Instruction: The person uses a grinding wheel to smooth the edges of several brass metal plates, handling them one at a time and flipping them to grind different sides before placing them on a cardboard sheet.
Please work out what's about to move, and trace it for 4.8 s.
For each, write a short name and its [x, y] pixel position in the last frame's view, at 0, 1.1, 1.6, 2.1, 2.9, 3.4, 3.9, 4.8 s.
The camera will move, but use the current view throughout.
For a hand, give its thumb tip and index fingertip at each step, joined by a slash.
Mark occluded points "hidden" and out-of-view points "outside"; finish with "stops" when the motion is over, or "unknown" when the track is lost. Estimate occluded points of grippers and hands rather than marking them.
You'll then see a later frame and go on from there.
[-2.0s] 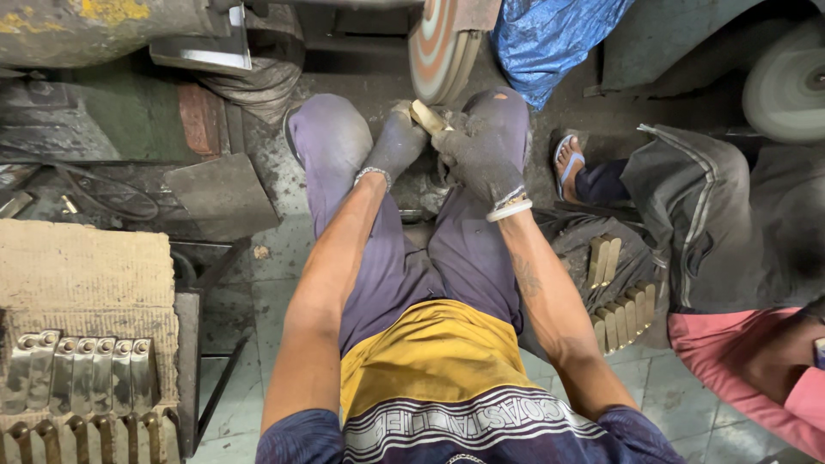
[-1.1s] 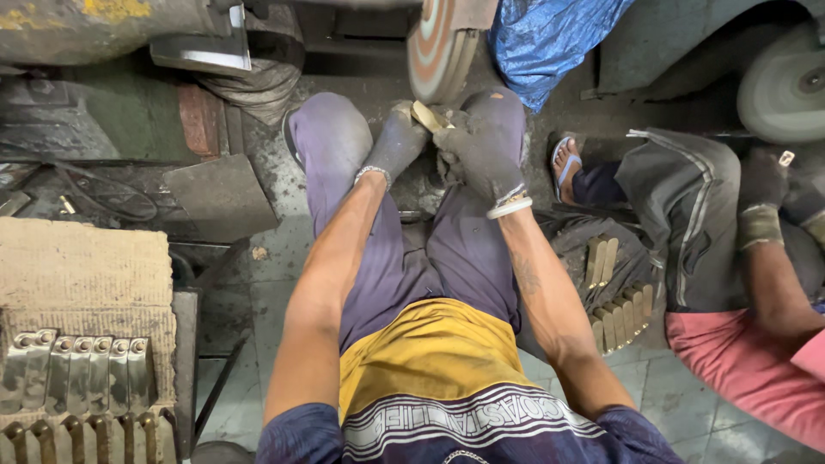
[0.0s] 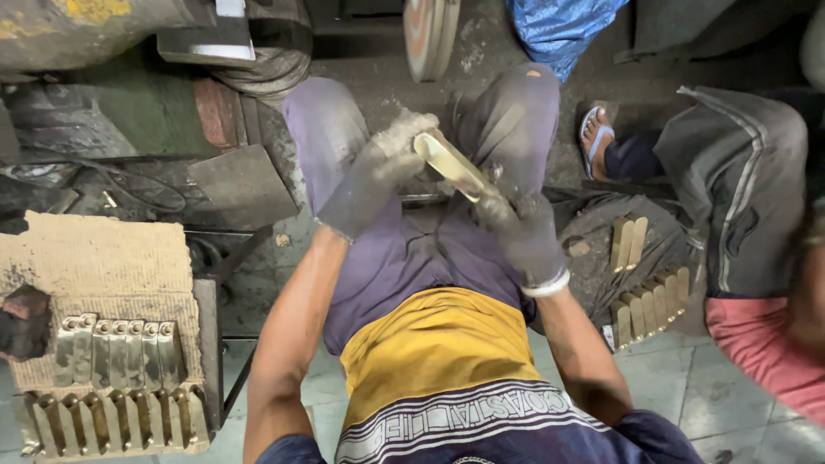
brass handle plate: [454, 168] [429, 96] [429, 98] [447, 146] [460, 149] [450, 114] [442, 100] [433, 103]
left hand: [417, 163]/[432, 122] [402, 95]/[408, 95] [400, 95]/[411, 92] [410, 140]/[424, 118] [439, 193]/[446, 165] [450, 125]/[454, 123] [446, 103]/[446, 103] [448, 96]/[449, 98]
right hand: [485, 203]/[481, 181] [451, 106]/[441, 108] [458, 113]/[450, 108] [481, 174]/[474, 156] [484, 141]/[477, 99] [461, 89]/[443, 91] [451, 74]/[436, 88] [437, 83]/[422, 96]

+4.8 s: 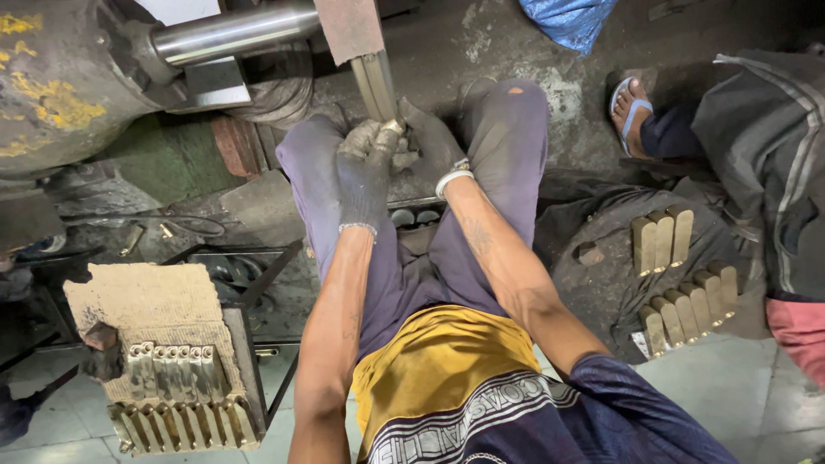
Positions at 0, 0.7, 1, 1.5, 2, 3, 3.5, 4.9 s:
brass handle plate: [393, 129] [439, 199] [410, 196] [381, 145] [385, 133] [415, 167] [418, 235] [389, 128]
left hand: [394, 127]/[399, 128] [393, 250]/[395, 217] [379, 244]/[377, 213] [377, 156]/[384, 158] [381, 138]/[386, 151] [381, 191]/[384, 181] [364, 250]/[372, 206] [369, 114]/[388, 107]
right hand: [405, 101]/[391, 117] [444, 216]/[464, 149] [425, 205]/[428, 155] [396, 126]/[385, 129] [395, 135]/[385, 129] [418, 182]/[428, 160] [447, 251]/[472, 215] [390, 141]/[392, 118]

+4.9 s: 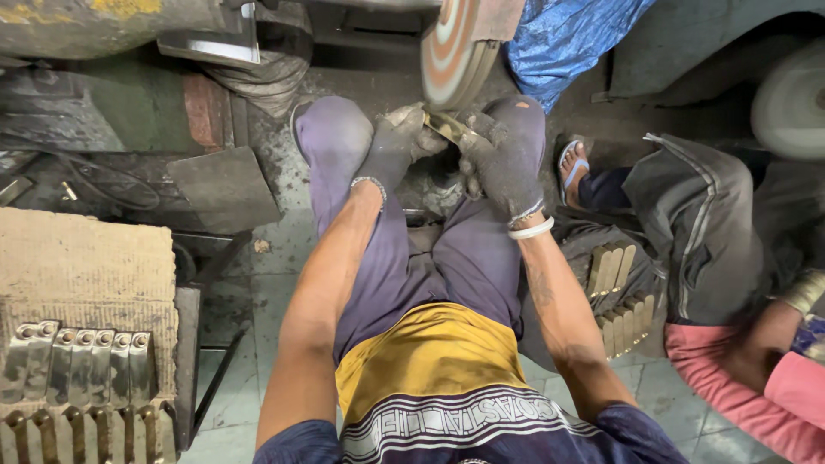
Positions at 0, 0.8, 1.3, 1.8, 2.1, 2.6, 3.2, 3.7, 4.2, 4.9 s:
brass handle plate: [447, 128] [451, 160] [464, 211] [446, 136] [444, 130] [438, 129] [435, 122] [440, 184] [475, 237] [546, 198]
left hand: [421, 111]/[438, 111] [422, 136]/[439, 131] [439, 178]/[456, 165] [431, 121]/[445, 129] [429, 113]/[447, 121] [426, 115]/[442, 123] [418, 106]/[438, 120] [414, 146]/[430, 140] [457, 212]/[471, 186] [519, 239]/[523, 232]
right hand: [465, 137]/[462, 118] [468, 185]/[467, 175] [471, 253]/[480, 219] [441, 156]/[440, 159] [440, 143]/[436, 144] [438, 144]/[433, 142] [435, 132]/[427, 126] [444, 225]/[446, 202] [469, 284]/[484, 241] [530, 228]/[523, 207]

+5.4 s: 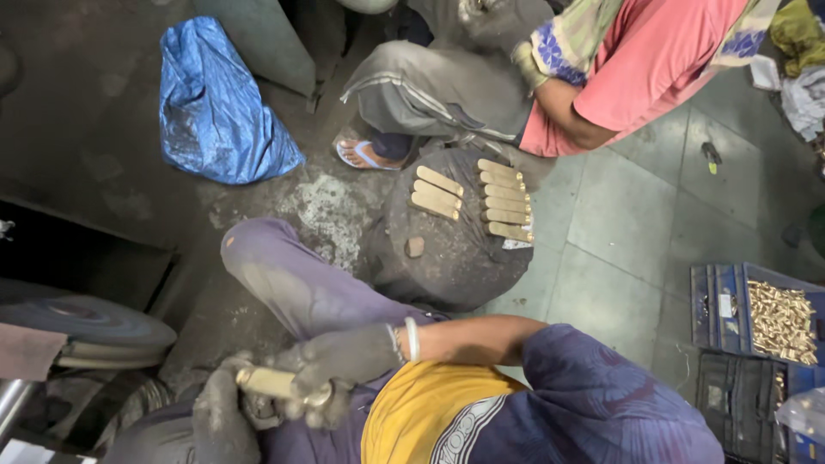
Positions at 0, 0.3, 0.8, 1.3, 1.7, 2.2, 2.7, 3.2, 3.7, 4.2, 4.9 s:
brass handle plate: [281, 384] [263, 412] [188, 411] [203, 332] [206, 326] [210, 320] [212, 315] [212, 313] [207, 393] [220, 419] [245, 424]
left hand: [260, 345]/[263, 332] [220, 361]/[228, 348] [140, 382]/[174, 361] [169, 307]/[195, 298] [186, 296]/[188, 289] [184, 299]/[196, 287] [193, 287]/[196, 283] [192, 287]/[200, 280] [153, 387]/[161, 367] outside/[118, 443] [160, 435]/[155, 418]
right hand: [302, 393]/[274, 389] [304, 448]/[255, 426] [200, 461]/[172, 443] [184, 371]/[173, 373] [181, 357]/[172, 359] [182, 354]/[172, 355] [187, 348]/[178, 351] [180, 354]/[174, 360] [238, 440]/[196, 419] [294, 418]/[257, 390] [318, 442]/[260, 414]

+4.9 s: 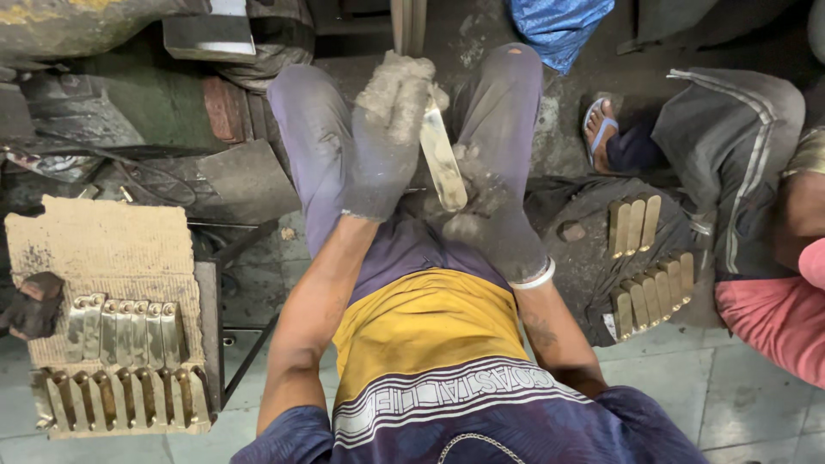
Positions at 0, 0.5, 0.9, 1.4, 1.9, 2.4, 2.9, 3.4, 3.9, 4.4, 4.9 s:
brass handle plate: [441, 155] [443, 165] [445, 168] [418, 105] [412, 78] [415, 77] [421, 87] [418, 77] [435, 172] [421, 96] [417, 81]
left hand: [419, 86]/[430, 73] [416, 106]/[440, 108] [428, 110]/[443, 105] [407, 92]/[417, 83] [409, 65]/[420, 66] [414, 83]/[422, 73] [402, 87]/[419, 87] [396, 80]/[418, 91] [427, 142]/[442, 110] [422, 84]/[430, 85] [412, 88]/[421, 84]
right hand: [440, 229]/[439, 165] [434, 243]/[450, 157] [423, 240]/[448, 151] [390, 145]/[401, 125] [386, 97]/[393, 95] [386, 82]/[388, 74] [384, 74]/[388, 82] [391, 59]/[403, 79] [405, 230]/[440, 158] [391, 130]/[400, 103] [386, 69]/[392, 80]

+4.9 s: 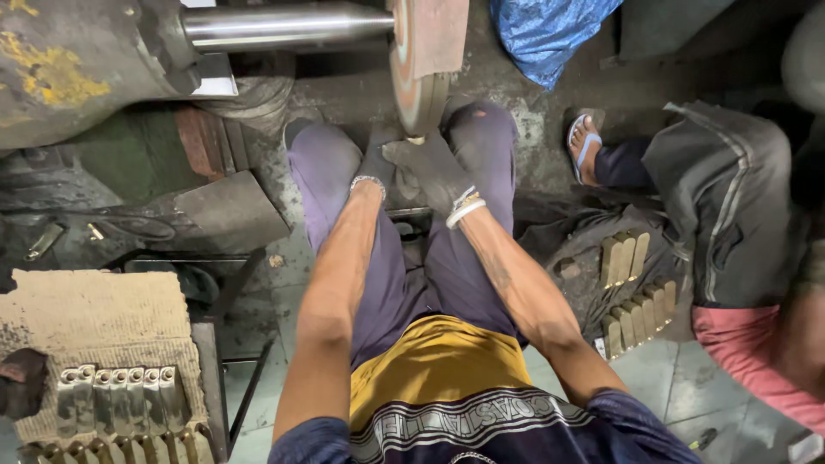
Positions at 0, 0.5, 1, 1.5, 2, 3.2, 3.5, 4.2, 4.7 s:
brass handle plate: [415, 138] [420, 134] [411, 132] [413, 142] [415, 135] [517, 245] [526, 262] [478, 246] [426, 165]
left hand: [405, 130]/[414, 125] [400, 120]/[416, 118] [383, 113]/[404, 114] [394, 122]/[417, 123] [386, 120]/[407, 125] [505, 240]/[533, 199] [520, 238]/[540, 210] [465, 223]/[479, 204] [413, 142]/[427, 148]
right hand: [388, 149]/[395, 160] [397, 159]/[399, 157] [387, 138]/[396, 154] [388, 159]/[390, 147] [390, 142]/[398, 162] [477, 297]/[507, 246] [475, 309]/[533, 247] [446, 308]/[463, 237] [399, 205]/[411, 185]

